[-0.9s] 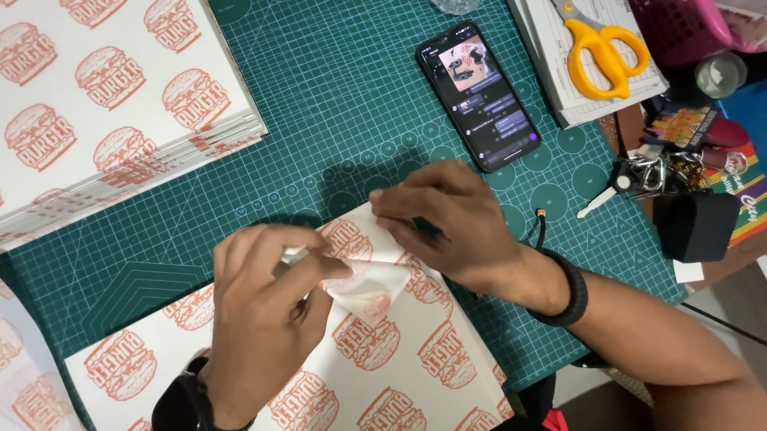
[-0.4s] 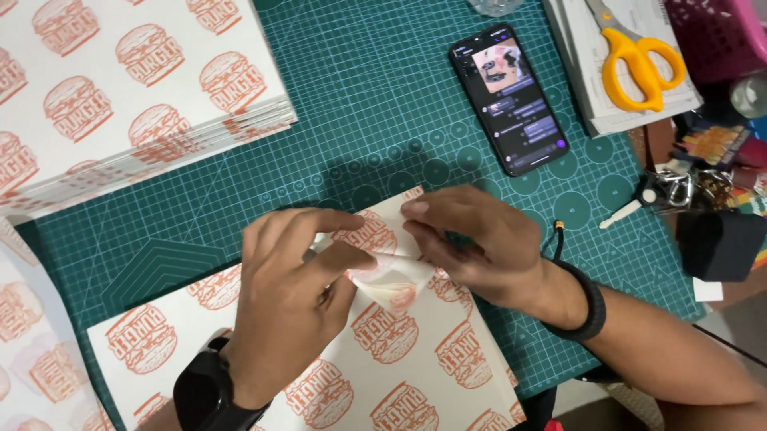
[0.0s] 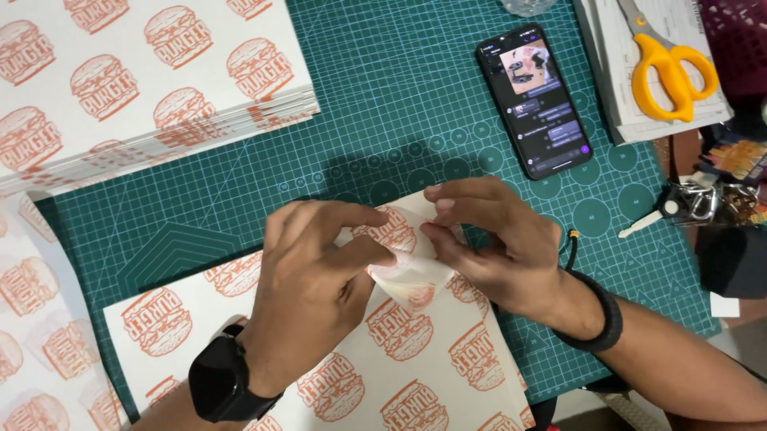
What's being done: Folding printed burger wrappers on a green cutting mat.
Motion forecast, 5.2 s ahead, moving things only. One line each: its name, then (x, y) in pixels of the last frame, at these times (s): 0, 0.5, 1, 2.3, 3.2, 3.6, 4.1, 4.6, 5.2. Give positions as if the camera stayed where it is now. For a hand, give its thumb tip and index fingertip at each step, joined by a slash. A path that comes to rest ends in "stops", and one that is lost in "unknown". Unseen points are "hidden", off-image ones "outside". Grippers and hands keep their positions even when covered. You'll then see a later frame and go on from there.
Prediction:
bunch of printed burger wrappers: (412, 283) (412, 281) (409, 276) (410, 278) (410, 277) (411, 280) (409, 275) (407, 280) (431, 250)
left hand: (358, 260)/(388, 263) (350, 263)/(387, 267) (365, 251)/(382, 247) (363, 253)/(382, 258) (368, 252)/(383, 259) (359, 255)/(383, 260) (361, 260)/(383, 261) (365, 258)/(377, 258) (359, 248)/(373, 244)
right hand: (425, 232)/(446, 212) (435, 231)/(443, 208) (437, 219)/(453, 185) (445, 236)/(451, 221) (441, 237)/(447, 225) (430, 233)/(439, 214) (443, 238)/(458, 222) (469, 223)/(502, 200) (448, 208)/(467, 171)

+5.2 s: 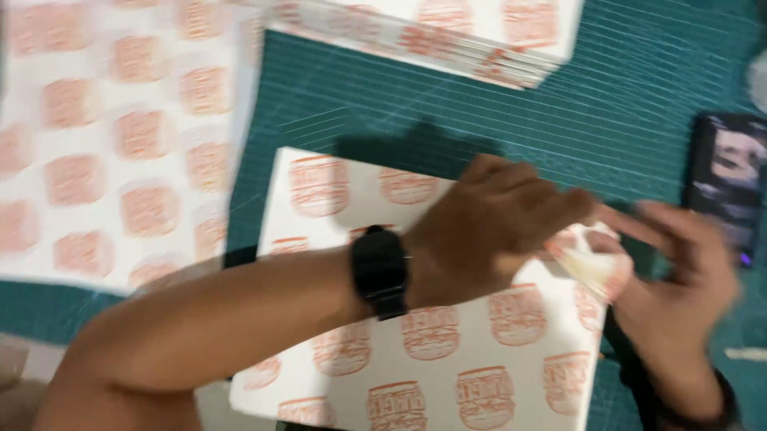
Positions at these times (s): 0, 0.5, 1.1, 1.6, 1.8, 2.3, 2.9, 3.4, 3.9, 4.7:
bunch of printed burger wrappers: (592, 266) (580, 281) (572, 273) (574, 277) (574, 276) (574, 277) (596, 285) (577, 283) (568, 281) (594, 281)
left hand: (546, 226)/(570, 230) (531, 239)/(566, 250) (549, 241)/(568, 243) (554, 244)/(568, 242) (543, 241)/(567, 251) (546, 240)/(561, 258) (558, 240)/(569, 264) (554, 237)/(568, 257) (542, 239)/(562, 256) (549, 243)/(579, 253)
right hand: (605, 238)/(659, 216) (607, 241)/(656, 211) (616, 245)/(643, 226) (612, 244)/(642, 225) (607, 255)/(627, 240) (612, 257)/(629, 244) (648, 265)/(671, 255) (604, 248)/(634, 234) (593, 247)/(617, 234) (685, 326)/(673, 245)

